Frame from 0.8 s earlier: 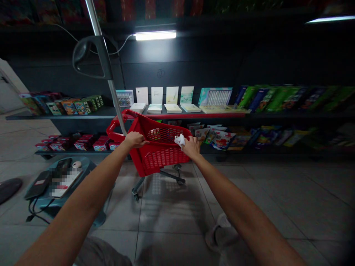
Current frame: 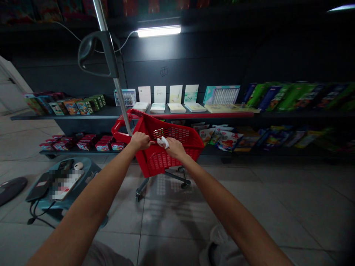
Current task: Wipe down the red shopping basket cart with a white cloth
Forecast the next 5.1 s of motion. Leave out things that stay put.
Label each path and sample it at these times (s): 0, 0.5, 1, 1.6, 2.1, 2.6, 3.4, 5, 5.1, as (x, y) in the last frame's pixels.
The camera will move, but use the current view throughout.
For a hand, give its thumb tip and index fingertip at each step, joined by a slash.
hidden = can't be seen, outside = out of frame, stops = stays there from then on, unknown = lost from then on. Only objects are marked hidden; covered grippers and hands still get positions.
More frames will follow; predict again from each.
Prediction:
white cloth: (163, 143) (189, 144) (164, 145) (195, 149) (177, 150) (172, 157) (150, 155) hidden (150, 172)
right hand: (165, 145)/(164, 142) (194, 149)/(192, 140) (168, 148)/(162, 140) (192, 151)/(195, 142) (179, 151)/(178, 143) (176, 158)/(174, 151) (145, 158)/(147, 152) unknown

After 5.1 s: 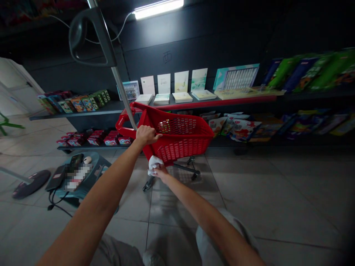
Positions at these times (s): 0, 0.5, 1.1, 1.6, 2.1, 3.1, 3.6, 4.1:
red shopping basket cart: (171, 137) (168, 139) (166, 141) (167, 142) (166, 143) (164, 148) (158, 151) (158, 150)
white cloth: (154, 165) (198, 151) (199, 142) (212, 150) (209, 143) (198, 157) (198, 155) (193, 156)
left hand: (162, 135)/(152, 136) (159, 136)/(149, 137) (154, 135)/(144, 139) (152, 133)/(142, 137) (145, 134)/(139, 138) (155, 151)/(135, 144) (144, 153)/(127, 144) unknown
right hand: (151, 169)/(154, 165) (202, 149)/(205, 146) (203, 142)/(199, 138) (218, 146)/(214, 146) (205, 147)/(204, 139) (198, 157)/(199, 154) (197, 153)/(199, 149) (192, 157)/(190, 153)

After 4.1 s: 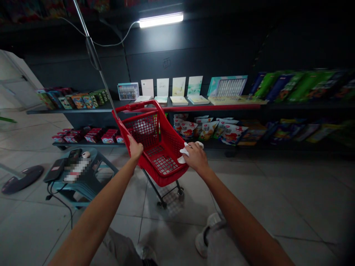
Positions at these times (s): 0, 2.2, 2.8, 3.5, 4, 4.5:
red shopping basket cart: (155, 146) (162, 142) (160, 142) (159, 143) (159, 144) (163, 145)
white cloth: (186, 152) (186, 173) (175, 180) (171, 182) (185, 156) (181, 156)
right hand: (185, 153)/(184, 150) (190, 167)/(191, 169) (176, 179)/(170, 173) (172, 179)/(174, 176) (192, 157)/(189, 152) (187, 160)/(184, 149)

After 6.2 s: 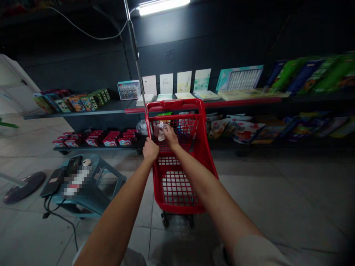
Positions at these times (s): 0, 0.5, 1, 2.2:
red shopping basket cart: (179, 160) (175, 151) (180, 147) (179, 145)
white cloth: (161, 132) (169, 144) (169, 126) (164, 130)
left hand: (153, 145)/(151, 141) (152, 139)/(150, 135) (158, 133)/(155, 132) (160, 129)/(155, 129)
right hand: (165, 135)/(161, 130) (173, 144)/(172, 139) (172, 129)/(171, 121) (167, 130)/(166, 124)

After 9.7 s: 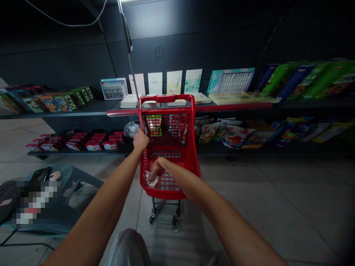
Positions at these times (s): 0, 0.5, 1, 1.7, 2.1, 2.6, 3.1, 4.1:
red shopping basket cart: (169, 150) (169, 150) (168, 149) (168, 149) (164, 153) (159, 158) (151, 164) (161, 161)
white cloth: hidden (149, 162) (163, 160) (184, 157) (180, 163) (170, 166) (152, 174) (197, 138)
left hand: (144, 135)/(142, 133) (144, 135)/(142, 133) (144, 135)/(142, 133) (144, 135)/(142, 133) (141, 135)/(140, 134) (138, 144)/(133, 137) (121, 154)/(122, 151) (134, 149)/(128, 139)

